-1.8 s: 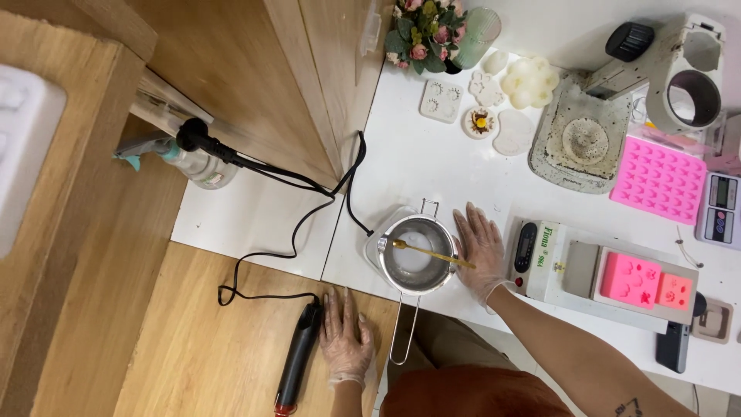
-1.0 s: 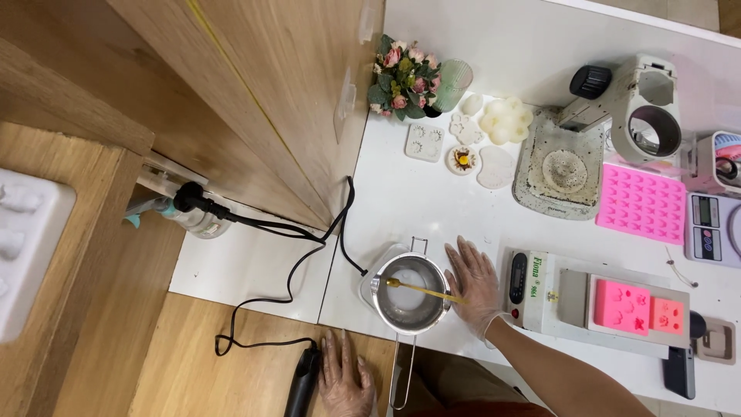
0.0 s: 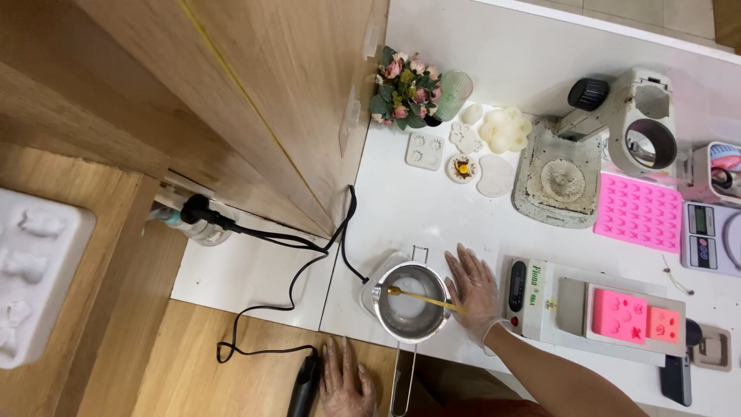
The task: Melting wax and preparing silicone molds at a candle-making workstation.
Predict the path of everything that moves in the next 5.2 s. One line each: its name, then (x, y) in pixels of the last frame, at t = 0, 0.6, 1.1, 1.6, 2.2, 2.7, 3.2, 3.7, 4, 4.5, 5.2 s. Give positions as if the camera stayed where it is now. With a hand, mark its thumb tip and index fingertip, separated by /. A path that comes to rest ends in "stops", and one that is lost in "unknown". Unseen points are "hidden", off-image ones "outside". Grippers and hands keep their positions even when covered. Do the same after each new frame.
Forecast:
left hand: (360, 367)/(344, 341) (360, 371)/(344, 342) (361, 371)/(344, 341) (362, 370)/(346, 339) (361, 364)/(344, 336) (367, 363)/(350, 332) (372, 364)/(353, 333) stops

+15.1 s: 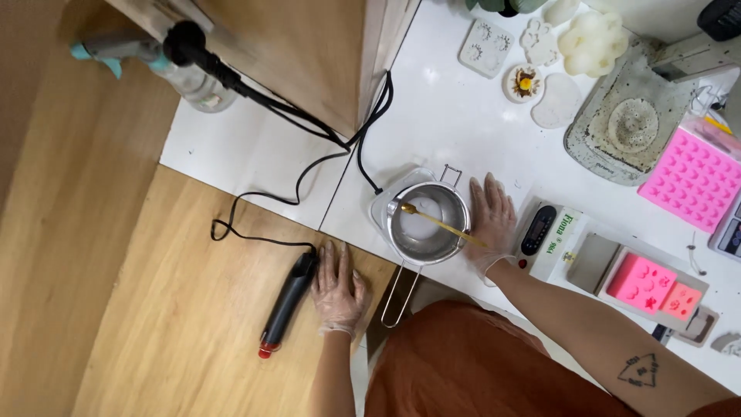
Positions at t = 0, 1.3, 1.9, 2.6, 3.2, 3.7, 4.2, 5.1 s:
steel melting pot with wire handle: (428, 222) (428, 222) (413, 221) stops
left hand: (355, 274)/(343, 244) (340, 260)/(326, 236) (403, 262)/(392, 241) (404, 261)/(386, 256) (404, 262)/(386, 263) stops
right hand: (468, 210)/(477, 179) (480, 201)/(474, 186) (453, 223)/(453, 215) (447, 232)/(444, 232) (456, 240)/(448, 225) (446, 238)/(438, 224) stops

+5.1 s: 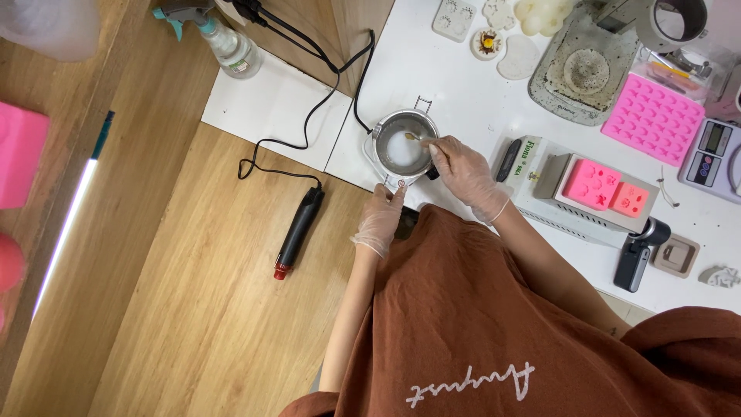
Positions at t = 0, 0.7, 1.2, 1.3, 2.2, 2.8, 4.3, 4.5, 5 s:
long gold spoon: (424, 140) (423, 138) (422, 148) (421, 152) (427, 160) (414, 136) (415, 140) (419, 143) (409, 154)
left hand: (403, 187)/(390, 200) (404, 188)/(390, 200) (403, 188)/(389, 200) (403, 188)/(390, 200) (404, 189)/(389, 200) (393, 188)/(371, 172) stops
right hand: (431, 148)/(425, 147) (430, 144)/(423, 142) (433, 148)/(427, 152) (430, 153)/(425, 158) (431, 166)/(430, 163) (424, 140)/(420, 141) (420, 144)/(418, 141) (422, 148)/(427, 146) (409, 155)/(419, 158)

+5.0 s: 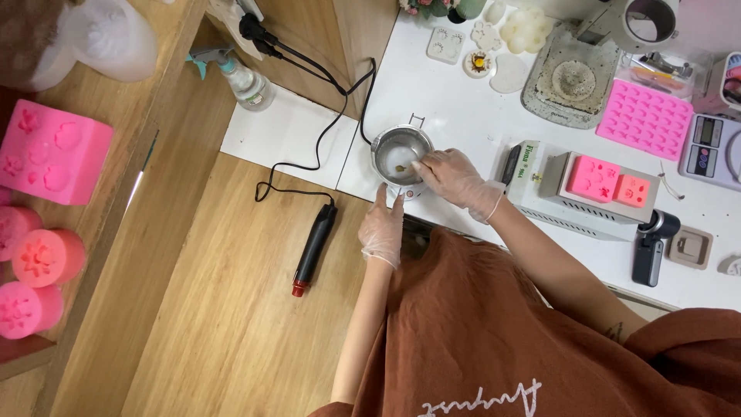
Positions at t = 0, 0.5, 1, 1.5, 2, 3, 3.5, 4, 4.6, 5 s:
long gold spoon: (413, 166) (430, 153) (422, 149) (419, 145) (412, 137) (429, 160) (399, 158) (401, 151) (413, 144) (430, 161)
right hand: (413, 166)/(423, 169) (432, 155)/(436, 157) (424, 150)/(427, 146) (423, 141)/(424, 140) (419, 136)/(416, 134) (430, 146)/(438, 146) (401, 147)/(402, 151) (398, 149)/(397, 148) (407, 148)/(415, 142) (429, 152)/(430, 155)

